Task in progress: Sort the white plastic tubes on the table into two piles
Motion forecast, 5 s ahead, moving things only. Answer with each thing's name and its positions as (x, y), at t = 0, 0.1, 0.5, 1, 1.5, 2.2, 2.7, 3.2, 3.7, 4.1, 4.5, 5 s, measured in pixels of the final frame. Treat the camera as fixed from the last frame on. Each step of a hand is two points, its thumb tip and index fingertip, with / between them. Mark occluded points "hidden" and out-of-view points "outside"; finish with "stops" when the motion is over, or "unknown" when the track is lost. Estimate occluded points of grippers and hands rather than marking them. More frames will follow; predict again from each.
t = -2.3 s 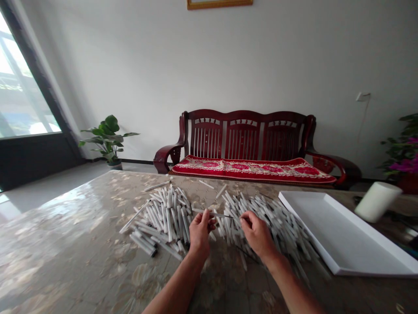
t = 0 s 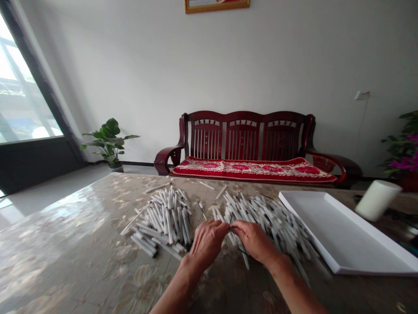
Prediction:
white plastic pen tube: (227, 227) (227, 226) (213, 220) (219, 220) (221, 219) (221, 218) (221, 218) (222, 219) (222, 219) (221, 219) (202, 213) (210, 216)
left hand: (227, 231)/(230, 234) (226, 229)/(228, 233) (214, 211)/(213, 214) (217, 213)/(214, 217) (217, 213)/(213, 218) (218, 214)/(213, 218) (218, 215)/(213, 218) (219, 215)/(214, 218) (218, 214)/(214, 219) (218, 214)/(215, 219) (200, 207)/(199, 215) (219, 214)/(216, 212)
right hand: (233, 227)/(230, 232) (236, 226)/(231, 228) (242, 218)/(238, 219) (237, 220)/(237, 233) (239, 218)/(237, 229) (239, 219)/(237, 218) (240, 217)/(236, 216) (240, 215)/(237, 222) (238, 217)/(236, 222) (239, 218)/(238, 222) (262, 208)/(260, 212) (262, 210)/(258, 213)

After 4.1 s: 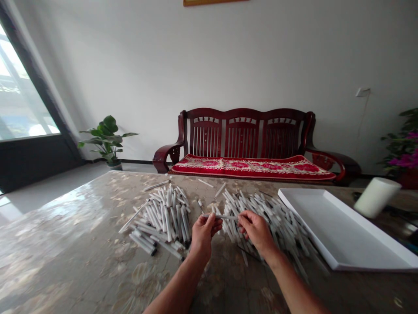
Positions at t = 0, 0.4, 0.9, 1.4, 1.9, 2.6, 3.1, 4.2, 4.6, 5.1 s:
white plastic pen tube: (220, 217) (200, 211) (209, 214) (203, 215) hidden hidden hidden hidden hidden hidden
white plastic pen tube: hidden hidden hidden hidden hidden (205, 208) (210, 214) stops
left hand: (217, 212)/(213, 217) (199, 205)/(197, 213) (218, 212)/(215, 210) (207, 214)/(206, 206) (188, 223)/(189, 217) (208, 210)/(209, 214) (219, 212)/(218, 218) stops
right hand: (238, 216)/(237, 220) (261, 206)/(259, 209) (260, 207)/(256, 211) (220, 241)/(212, 229) (230, 232)/(224, 225) (234, 222)/(228, 221) (231, 219)/(231, 231) (235, 218)/(233, 227) (234, 218)/(233, 226) (234, 219)/(231, 221)

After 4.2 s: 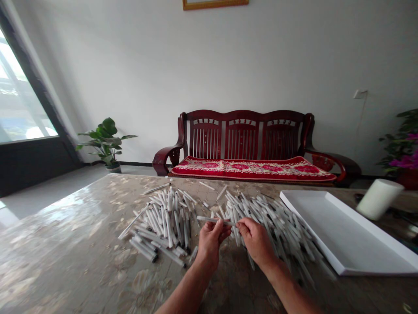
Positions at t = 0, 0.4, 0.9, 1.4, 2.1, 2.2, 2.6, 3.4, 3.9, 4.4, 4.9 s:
white plastic pen tube: (214, 221) (213, 220) (214, 221) (214, 220) (212, 220) (213, 220) (197, 214) hidden hidden hidden hidden
thin black pen refill: hidden hidden hidden hidden hidden hidden (242, 216) (219, 310) stops
left hand: (225, 218)/(222, 222) (223, 218)/(220, 222) (223, 217)/(220, 223) (223, 216)/(219, 223) (220, 216)/(217, 223) (222, 217)/(219, 224) (203, 209)/(205, 218) (233, 230)/(234, 240) (231, 231)/(231, 245) (236, 229)/(234, 243) (225, 222)/(227, 214)
right hand: (238, 221)/(236, 230) (238, 222)/(236, 230) (237, 223)/(234, 225) (235, 225)/(233, 222) (236, 225)/(233, 223) (237, 225)/(234, 227) (260, 213)/(256, 216) (240, 224)/(240, 234) (236, 226)/(235, 237) (235, 225)/(238, 239) (240, 227)/(235, 225)

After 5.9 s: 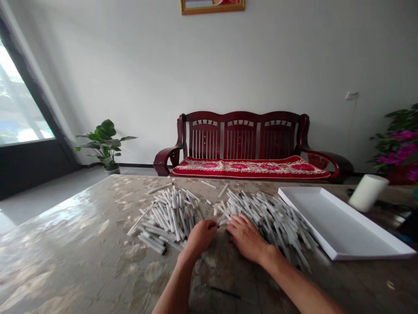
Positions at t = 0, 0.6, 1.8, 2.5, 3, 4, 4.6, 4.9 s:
white plastic pen tube: (221, 224) (223, 218) (224, 216) (224, 216) (223, 215) (224, 217) (224, 216) (219, 215)
left hand: (216, 230)/(219, 232) (229, 214)/(225, 218) (229, 214)/(225, 219) (230, 214)/(226, 219) (230, 215)/(225, 218) (230, 213)/(225, 219) (228, 212)/(223, 219) (224, 211)/(220, 216)
right hand: (232, 235)/(225, 233) (239, 220)/(240, 230) (242, 218)/(238, 218) (243, 218)/(239, 219) (243, 217)/(239, 221) (242, 218)/(238, 222) (243, 220)/(240, 222) (248, 217)/(245, 220)

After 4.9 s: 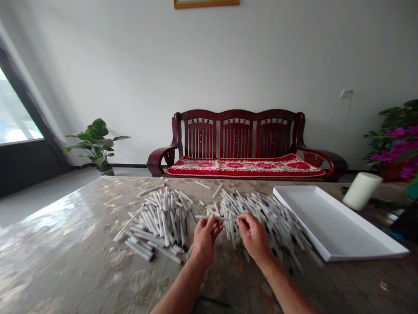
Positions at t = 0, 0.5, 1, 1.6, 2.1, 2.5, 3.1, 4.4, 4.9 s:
white plastic pen tube: hidden hidden hidden hidden (209, 218) (211, 218) (208, 216) (201, 215) hidden
left hand: (216, 213)/(211, 218) (211, 215)/(214, 216) (184, 223)/(185, 221) (191, 230)/(193, 223) (218, 215)/(214, 220) (218, 214)/(214, 222) (218, 212)/(215, 218) (207, 207)/(208, 212) (189, 218)/(190, 214)
right hand: (240, 219)/(238, 222) (251, 215)/(249, 217) outside/(186, 290) (233, 232)/(225, 232) (231, 224)/(231, 232) (235, 223)/(230, 223) (242, 218)/(239, 222) (239, 220)/(235, 220) (196, 277)/(185, 259)

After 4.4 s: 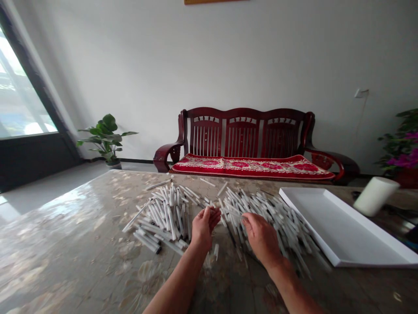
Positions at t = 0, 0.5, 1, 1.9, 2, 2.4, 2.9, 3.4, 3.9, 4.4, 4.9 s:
left hand: (213, 204)/(214, 209) (195, 214)/(196, 210) (191, 222)/(193, 219) (229, 212)/(227, 218) (227, 211)/(226, 217) (226, 212)/(222, 219) (225, 211)/(221, 220) (226, 213)/(221, 221) (226, 212)/(222, 219) stops
right hand: (245, 219)/(241, 219) (201, 271)/(191, 253) (229, 232)/(222, 226) (238, 222)/(238, 233) (241, 221)/(240, 233) (240, 221)/(239, 231) (240, 222)/(237, 216) (244, 218)/(240, 223) (241, 220)/(239, 218) (242, 219)/(238, 221) (241, 220)/(237, 222)

